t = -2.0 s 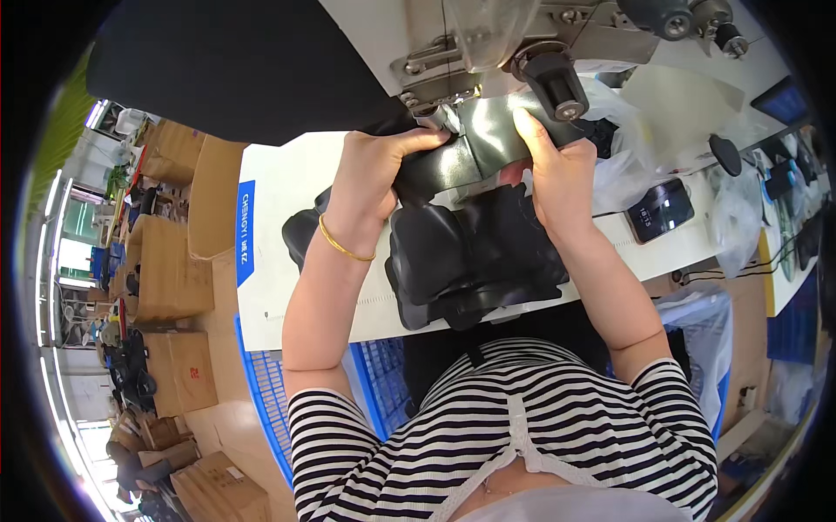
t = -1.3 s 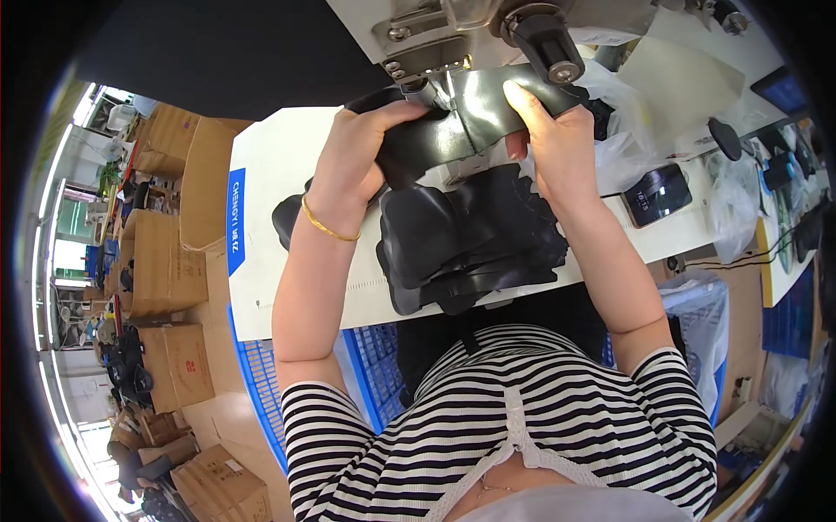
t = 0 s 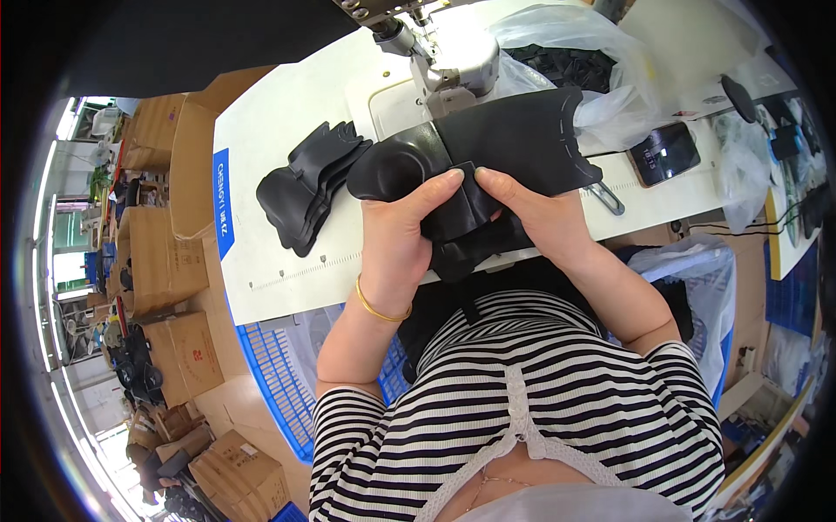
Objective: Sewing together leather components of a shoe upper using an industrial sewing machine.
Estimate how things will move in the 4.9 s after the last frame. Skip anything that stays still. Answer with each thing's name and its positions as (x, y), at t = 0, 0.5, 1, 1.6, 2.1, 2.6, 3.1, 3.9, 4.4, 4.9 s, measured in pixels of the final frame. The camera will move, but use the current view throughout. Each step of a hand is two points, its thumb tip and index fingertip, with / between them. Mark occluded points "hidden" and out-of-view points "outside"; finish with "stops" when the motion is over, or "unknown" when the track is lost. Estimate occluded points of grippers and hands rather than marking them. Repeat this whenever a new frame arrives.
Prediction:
black leather shoe upper: (464, 163) (466, 163) (462, 165) (462, 165) (441, 112) (433, 73) (431, 76) (430, 74) (434, 76) (309, 174)
left hand: (456, 174)/(440, 148) (415, 163)/(413, 147) (455, 180)/(433, 154) (451, 180)/(430, 155) (425, 117)/(417, 100) (414, 63)/(410, 52) (410, 67)/(405, 53) (405, 60)/(406, 55) (347, 66)/(359, 55) (268, 186)/(253, 192)
right hand: (485, 175)/(484, 155) (480, 173)/(481, 139) (480, 172)/(479, 143) (477, 174)/(478, 151) (520, 92)/(505, 95) (505, 43)/(497, 45) (503, 47)/(495, 46) (503, 44)/(494, 52) (505, 45)/(499, 55) (565, 69)/(572, 64)

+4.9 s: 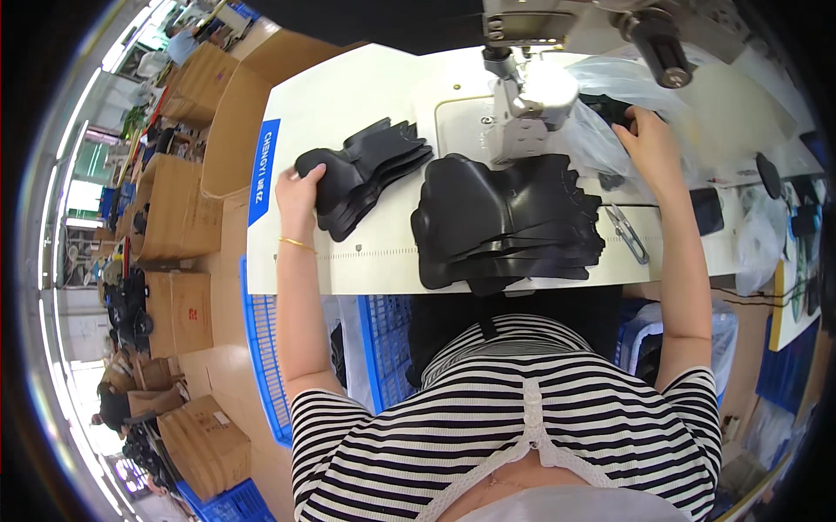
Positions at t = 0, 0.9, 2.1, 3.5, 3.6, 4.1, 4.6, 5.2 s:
black leather shoe upper: (503, 202) (508, 206) (511, 212) (501, 199) (502, 209) (539, 231) stops
small black strap tab: hidden (572, 172) (540, 211) hidden hidden (544, 236) stops
left hand: (319, 164)/(302, 166) (440, 184)/(432, 169) (501, 203)/(488, 202) (492, 204)/(486, 197) (495, 204)/(490, 185) (528, 241)/(515, 198) (533, 241)/(519, 204) (533, 239)/(519, 204)
right hand: (622, 121)/(630, 117) (583, 174)/(577, 169) (543, 205)/(540, 200) (548, 241)/(540, 244) (540, 281)/(528, 278) (568, 235)/(565, 216) (559, 236)/(560, 211) (551, 243)/(558, 220)

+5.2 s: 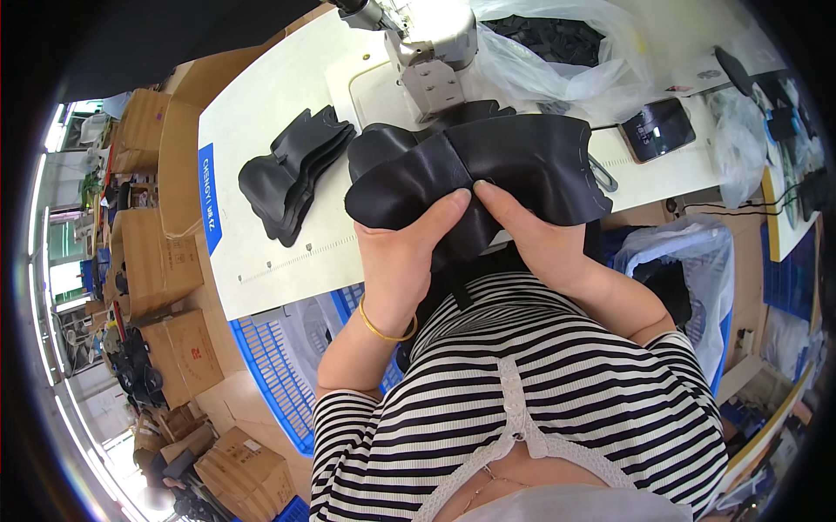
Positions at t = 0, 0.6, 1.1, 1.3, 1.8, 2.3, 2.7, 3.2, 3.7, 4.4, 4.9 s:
black leather shoe upper: (472, 180) (470, 182) (470, 185) (471, 187) (473, 184) (474, 184) (470, 178) (442, 130) (421, 52) (422, 45) (421, 44)
small black strap tab: (472, 187) (468, 189) (471, 195) (473, 196) (465, 193) (475, 195) (468, 189) (438, 135) (411, 53) hidden hidden
left hand: (462, 194)/(437, 159) (457, 192)/(433, 153) (460, 199)/(435, 152) (455, 203)/(434, 153) (436, 189)/(423, 153) (466, 201)/(447, 162) (459, 194)/(436, 148) (426, 138)/(413, 106) (395, 58)/(386, 42) (386, 45)/(383, 25) (386, 46)/(383, 25)
right hand: (488, 193)/(490, 165) (485, 200)/(483, 165) (486, 203)/(484, 173) (487, 202)/(483, 175) (485, 203)/(487, 168) (488, 205)/(488, 168) (530, 161)/(521, 140) (513, 103)/(501, 104) (476, 12)/(473, 16) (480, 1)/(468, 4) outside/(470, 1)

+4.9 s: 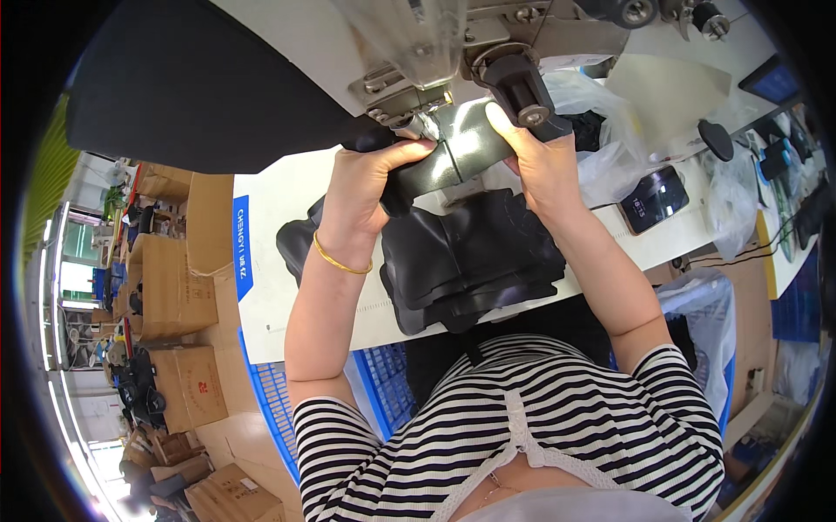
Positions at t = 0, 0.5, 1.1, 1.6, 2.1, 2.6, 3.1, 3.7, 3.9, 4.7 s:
black leather shoe upper: (449, 146) (448, 146) (448, 148) (475, 230) (476, 240) (477, 242) (477, 242) (473, 243) stops
left hand: (421, 146)/(418, 126) (413, 144)/(415, 129) (403, 149)/(410, 140) (458, 241)/(454, 215) (471, 250)/(457, 221) (466, 250)/(454, 221) (471, 255)/(460, 223) (456, 247)/(442, 220) (470, 257)/(455, 224) (461, 253)/(448, 227)
right hand: (497, 108)/(489, 105) (489, 112)/(493, 101) (494, 114)/(496, 107) (497, 230)/(491, 217) (500, 241)/(493, 226) (517, 241)/(488, 229) (505, 248)/(488, 232) (498, 256)/(489, 235) (512, 250)/(484, 242) (490, 256)/(479, 240)

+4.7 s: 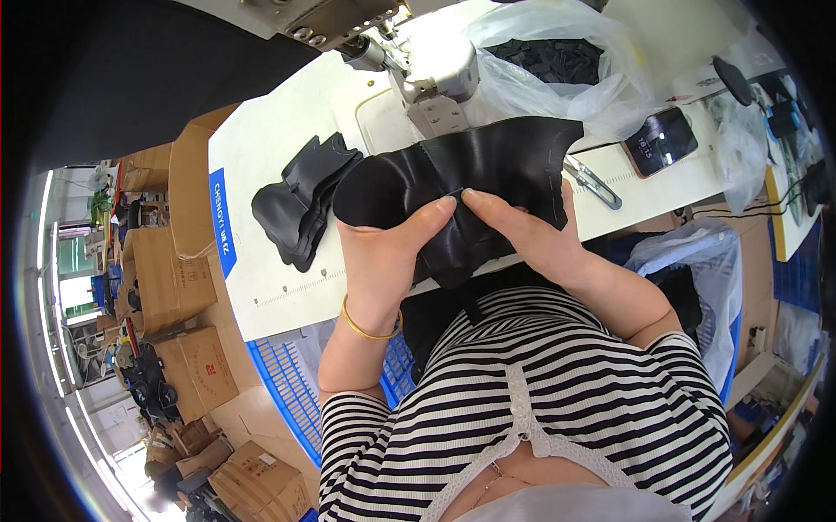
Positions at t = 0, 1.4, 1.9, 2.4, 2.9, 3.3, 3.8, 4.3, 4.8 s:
black leather shoe upper: (456, 188) (413, 92) (412, 88) (410, 84) (412, 85) (401, 148) (304, 198) stops
small black strap tab: (458, 194) hidden hidden hidden hidden (403, 150) (339, 175) (289, 199) (289, 199)
small black strap tab: hidden hidden hidden hidden hidden hidden (540, 55) (548, 61) (443, 204)
left hand: (447, 203)/(428, 173) (394, 79)/(383, 67) (390, 81)/(381, 60) (382, 77)/(380, 67) (347, 76)/(355, 58) (337, 161)/(337, 146) (264, 204)/(257, 203) (423, 190)/(381, 175) (411, 188)/(360, 175)
right hand: (481, 204)/(467, 186) (482, 47)/(474, 49) (473, 50)/(477, 53) (476, 42)/(469, 45) (478, 45)/(473, 48) (475, 125)/(478, 135) (546, 52)/(550, 44) (557, 56)/(549, 56) (455, 212)/(447, 207)

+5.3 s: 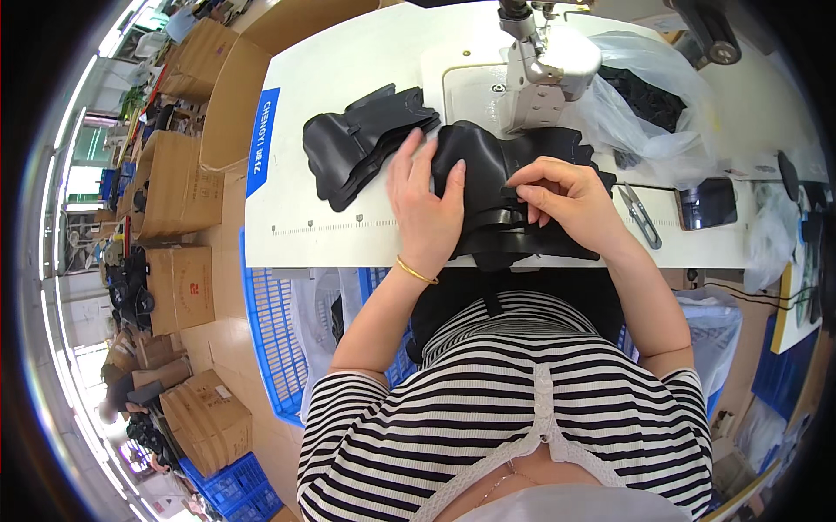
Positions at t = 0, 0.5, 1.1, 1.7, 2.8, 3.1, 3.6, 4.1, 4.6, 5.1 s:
black leather shoe upper: (507, 167) (505, 161) (507, 170) (556, 213) (561, 216) (564, 214) (563, 212) (559, 184) (547, 76) (547, 69)
small black strap tab: (509, 192) (508, 194) (510, 156) (553, 219) (554, 218) (557, 216) (558, 217) (551, 189) (528, 66) hidden
left hand: (456, 163)/(431, 145) (476, 167)/(478, 162) (486, 171)/(486, 162) (539, 226)/(533, 193) (544, 210)/(540, 191) (540, 204)/(539, 182) (549, 219)/(542, 187) (540, 188)/(534, 156) (513, 66)/(504, 46) (514, 52)/(505, 40)
right hand: (525, 192)/(514, 190) (522, 189)/(513, 185) (516, 172)/(519, 172) (570, 220)/(567, 192) (562, 233)/(567, 205) (565, 230)/(571, 201) (565, 229)/(570, 199) (614, 183)/(610, 168) (604, 67)/(592, 75) (602, 56)/(589, 58)

